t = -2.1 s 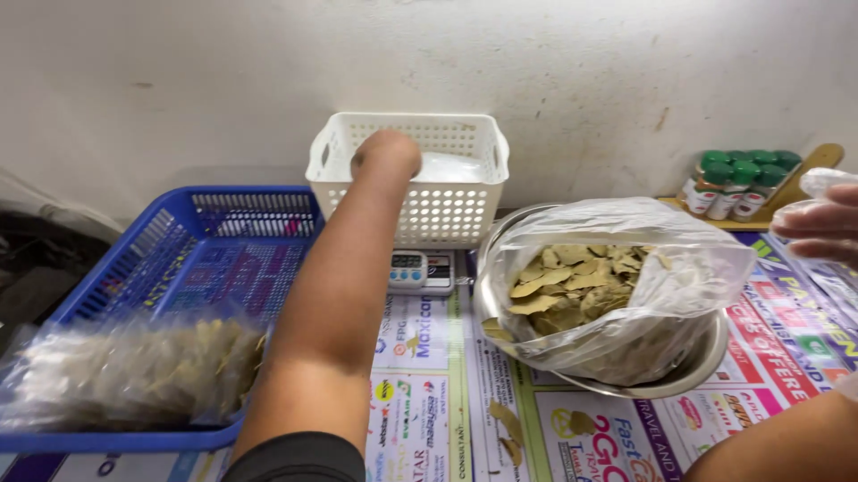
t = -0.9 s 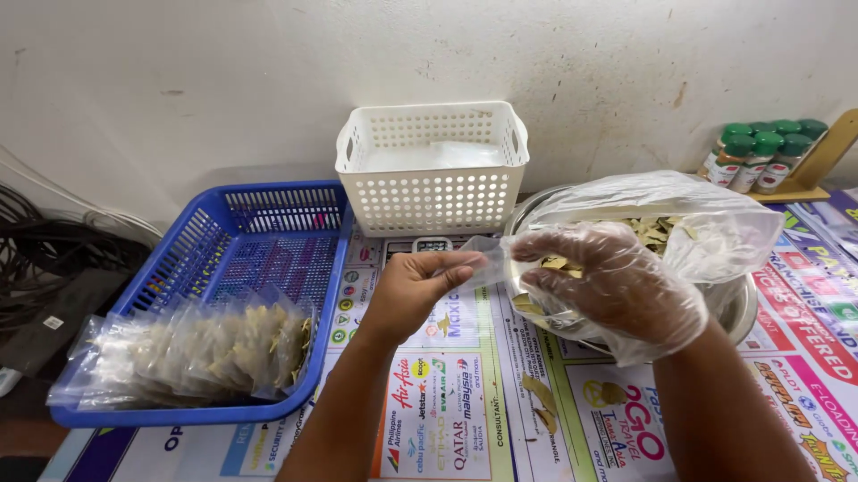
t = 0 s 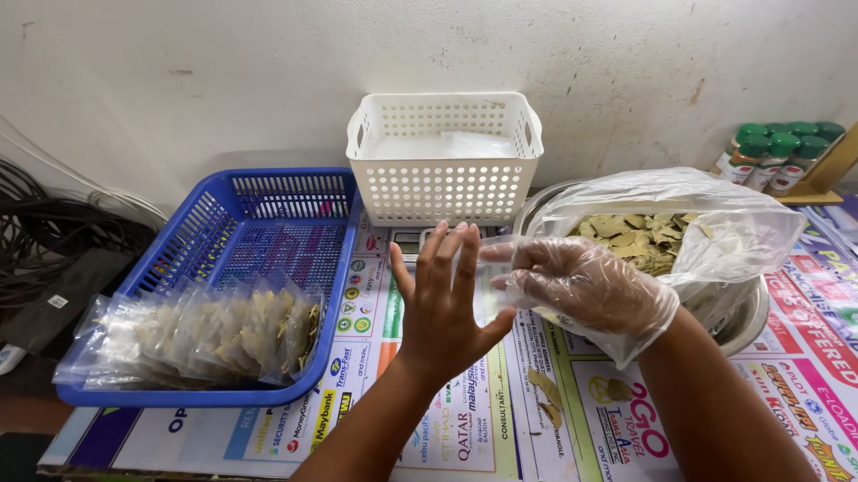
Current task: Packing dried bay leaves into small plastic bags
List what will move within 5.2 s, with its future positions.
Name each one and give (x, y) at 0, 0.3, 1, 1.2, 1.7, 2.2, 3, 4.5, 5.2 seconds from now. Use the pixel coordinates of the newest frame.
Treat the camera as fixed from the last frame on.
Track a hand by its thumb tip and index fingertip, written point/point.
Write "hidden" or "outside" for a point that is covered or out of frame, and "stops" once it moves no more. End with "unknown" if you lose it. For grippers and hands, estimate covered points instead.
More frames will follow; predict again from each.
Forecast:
small clear plastic bag: (493, 268) (492, 277) (488, 266) (490, 263) (490, 262) (488, 264) (488, 264) (497, 281) (518, 308)
large plastic bag of bay leaves: (654, 244) (654, 244) (654, 244) (667, 241) (664, 241) (681, 252) (653, 256) stops
handful of dried bay leaves: hidden hidden hidden hidden hidden hidden hidden (544, 256) (531, 304)
left hand: (518, 305)/(474, 232) (510, 311)/(481, 235) (515, 311)/(473, 235) (512, 307)/(470, 233) (505, 301)/(465, 232) (506, 307)/(464, 233) (504, 302)/(466, 234) (515, 309)/(482, 243) (549, 347)/(493, 262)
right hand: (510, 274)/(516, 292) (501, 289)/(472, 281) (630, 310)/(605, 267) (561, 327)/(549, 282) (726, 212)/(720, 224) (595, 361)/(586, 342) (672, 324)/(652, 295) (558, 265)/(543, 236) (548, 295)/(537, 283)

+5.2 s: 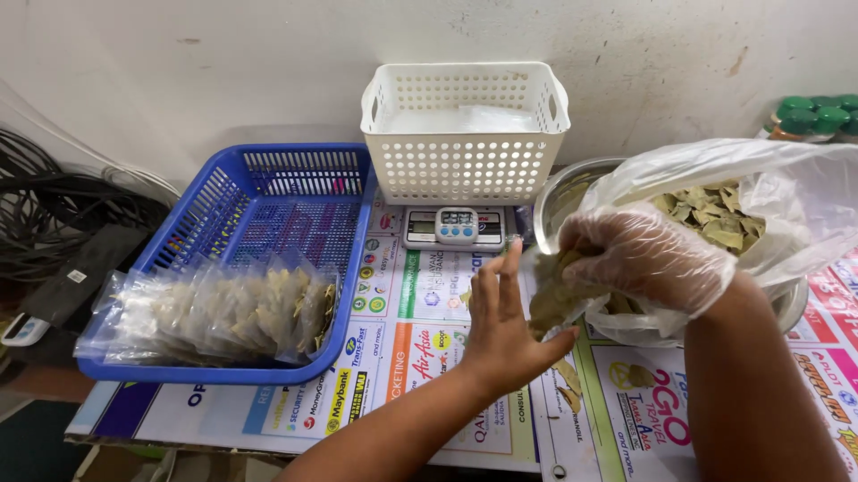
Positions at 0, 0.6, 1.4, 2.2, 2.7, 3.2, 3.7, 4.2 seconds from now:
small clear plastic bag: (543, 292) (543, 296) (541, 292) (433, 234) (517, 271) (513, 266) stops
handful of dried bay leaves: (556, 288) (542, 304) (539, 301) (432, 234) (515, 277) (506, 273) stops
handful of dried bay leaves: hidden hidden hidden (676, 212) (697, 207) (674, 162) (556, 223) (527, 240)
left hand: (574, 333)/(517, 244) (572, 333)/(516, 244) (571, 330)/(514, 242) (478, 244)/(399, 191) (547, 306)/(492, 222) (548, 303)/(489, 222) (543, 294)/(473, 214) (528, 291)/(478, 212)
right hand: (575, 278)/(563, 266) (587, 238)/(570, 225) (645, 287)/(611, 242) (682, 217)/(666, 185) (706, 207)/(696, 184) (715, 161)/(727, 138) (578, 221)/(576, 199) (540, 239)/(533, 231)

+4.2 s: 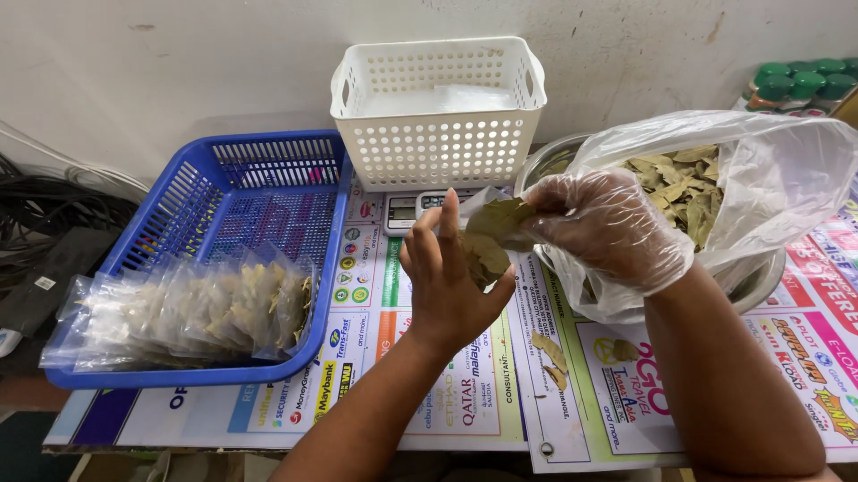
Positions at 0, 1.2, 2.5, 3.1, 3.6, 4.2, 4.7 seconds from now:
small clear plastic bag: (485, 248) (492, 245) (584, 171) (530, 185) (470, 224) (481, 230) (465, 219)
white and blue digital timer: (433, 205) (433, 205) (451, 227) (447, 239) stops
handful of dried bay leaves: (480, 260) (485, 265) (567, 196) (527, 196) (467, 229) (477, 237) (462, 226)
handful of dried bay leaves: (504, 222) (497, 241) (573, 182) (530, 189) (472, 216) (482, 223) (467, 214)
left hand: (508, 274)/(452, 195) (508, 279)/(458, 196) (473, 241)/(432, 204) (468, 225)/(431, 165) (447, 242)/(456, 208) (458, 250)/(469, 218) (448, 245)/(456, 209)
right hand: (516, 220)/(509, 212) (506, 218)/(491, 212) (657, 141)/(670, 146) (561, 161)/(569, 178) (513, 246)/(504, 234) (519, 260)/(502, 220) (519, 241)/(531, 160)

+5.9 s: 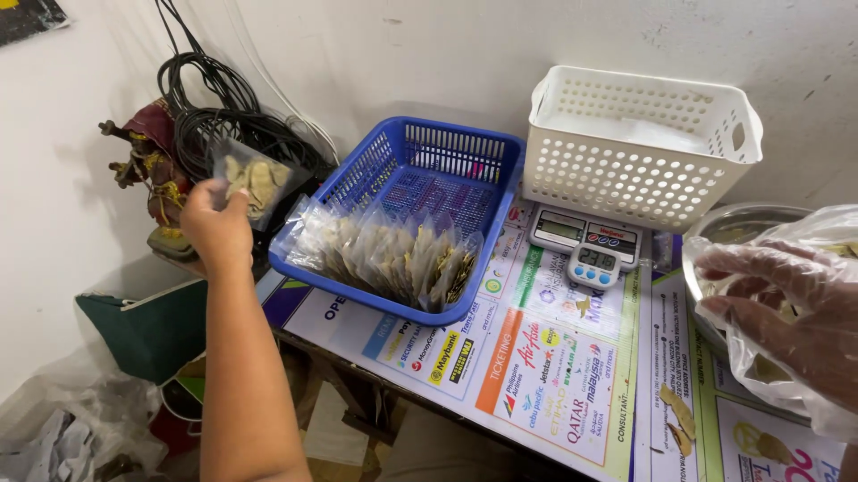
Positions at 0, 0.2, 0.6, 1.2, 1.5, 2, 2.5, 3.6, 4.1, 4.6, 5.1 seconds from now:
small clear plastic bag: (252, 182) (273, 185) (276, 193) (292, 203) (299, 214) stops
small clear plastic bag: hidden hidden hidden hidden hidden hidden hidden (748, 121) (732, 230) (734, 255) (719, 239)
handful of dried bay leaves: (252, 185) (273, 189) (279, 197) (294, 206) (300, 207) (310, 210) stops
handful of dried bay leaves: (255, 181) (276, 185) (282, 193) (294, 204) (300, 205) (312, 209) stops
left hand: (239, 192)/(231, 186) (261, 194)/(253, 186) (262, 206)/(257, 196) (290, 224)/(276, 196) (279, 224)/(297, 206) (417, 155)/(398, 135) (632, 132)/(638, 130) (702, 140)/(699, 119) (709, 241)/(702, 216) (734, 261)/(734, 235) (648, 255)/(641, 196)
right hand: (717, 313)/(700, 271) (719, 309)/(704, 271) (723, 311)/(708, 269) (759, 310)/(747, 277) (824, 303)/(820, 253) unknown

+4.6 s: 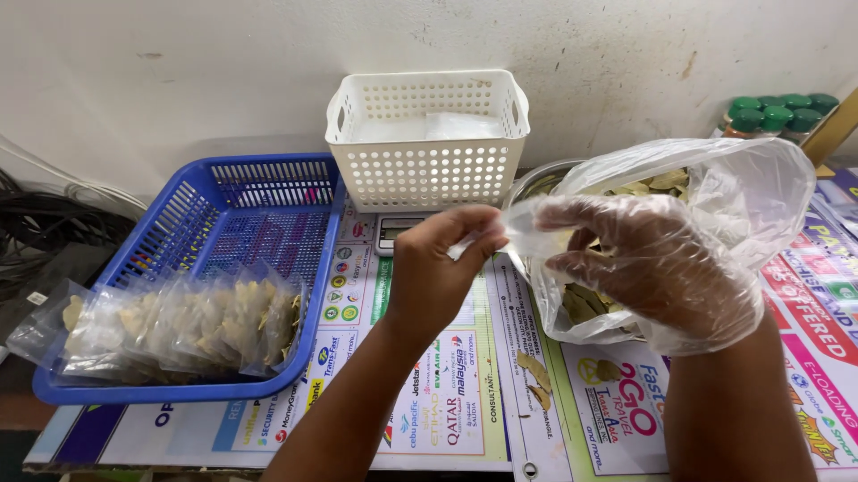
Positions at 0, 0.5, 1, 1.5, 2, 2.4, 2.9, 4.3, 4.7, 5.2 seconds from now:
small clear plastic bag: (512, 230) (485, 226) (483, 254) (494, 273) (487, 258) (492, 257) (491, 257) (488, 266) stops
handful of dried bay leaves: hidden hidden hidden hidden hidden hidden (584, 220) (527, 235) (506, 251) (483, 278)
left hand: (507, 240)/(500, 217) (435, 258)/(425, 198) (524, 316)/(436, 222) (518, 294)/(476, 231) (512, 303)/(454, 214) (512, 302)/(455, 217) (508, 301)/(457, 215) (512, 305)/(467, 224) (499, 297)/(468, 221) (504, 293)/(463, 221)
right hand: (552, 265)/(539, 221) (558, 243)/(537, 251) (521, 269)/(479, 220) (495, 301)/(462, 274) (666, 206)/(643, 196) (594, 291)/(566, 205) (588, 230)/(579, 213) (532, 245)/(519, 224) (514, 234)/(501, 224) (558, 212)/(554, 209)

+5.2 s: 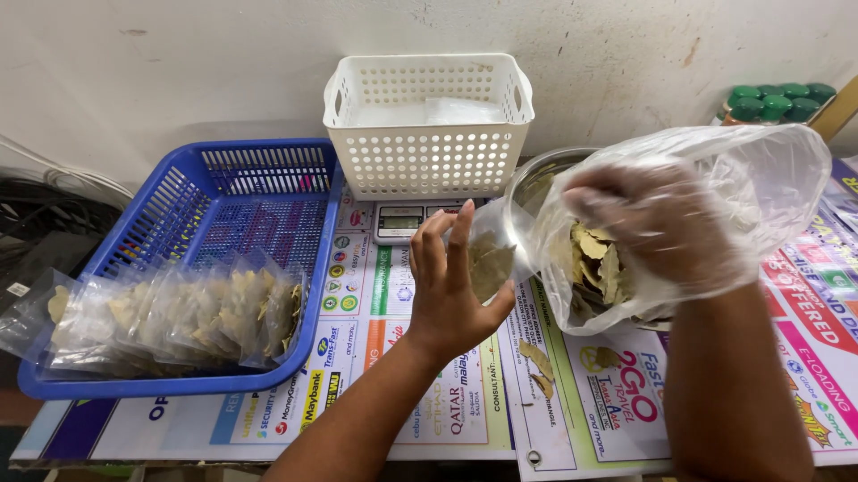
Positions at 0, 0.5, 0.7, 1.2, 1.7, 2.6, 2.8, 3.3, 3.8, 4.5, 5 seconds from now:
small clear plastic bag: (492, 254) (498, 256) (500, 258) (500, 255) (500, 257) (491, 257) (489, 259) (481, 266) (457, 274) (481, 292) (477, 303)
handful of dried bay leaves: (489, 268) (491, 270) (494, 271) (492, 266) (493, 267) (483, 271) (484, 272) (492, 281) (484, 292) (472, 308) (471, 317)
few dried bay leaves: hidden hidden hidden (676, 218) (679, 166) (498, 233) (494, 240) (494, 262) (480, 247) (494, 260) (486, 287)
left hand: (510, 283)/(470, 209) (513, 284)/(476, 210) (512, 286)/(478, 212) (510, 283)/(476, 211) (518, 288)/(475, 212) (506, 280)/(463, 208) (505, 279)/(470, 208) (497, 278)/(488, 217) (475, 276)/(465, 209) (480, 293)/(449, 204) (476, 285)/(447, 216)
right hand: (568, 200)/(562, 197) (760, 302)/(680, 255) (710, 248)/(676, 198) (696, 217)/(678, 218) (700, 156)/(713, 124) (504, 214)/(506, 218) (510, 235)/(507, 237) (503, 258)/(495, 265) (495, 246)/(490, 248) (512, 247)/(510, 262) (486, 286)/(503, 282)

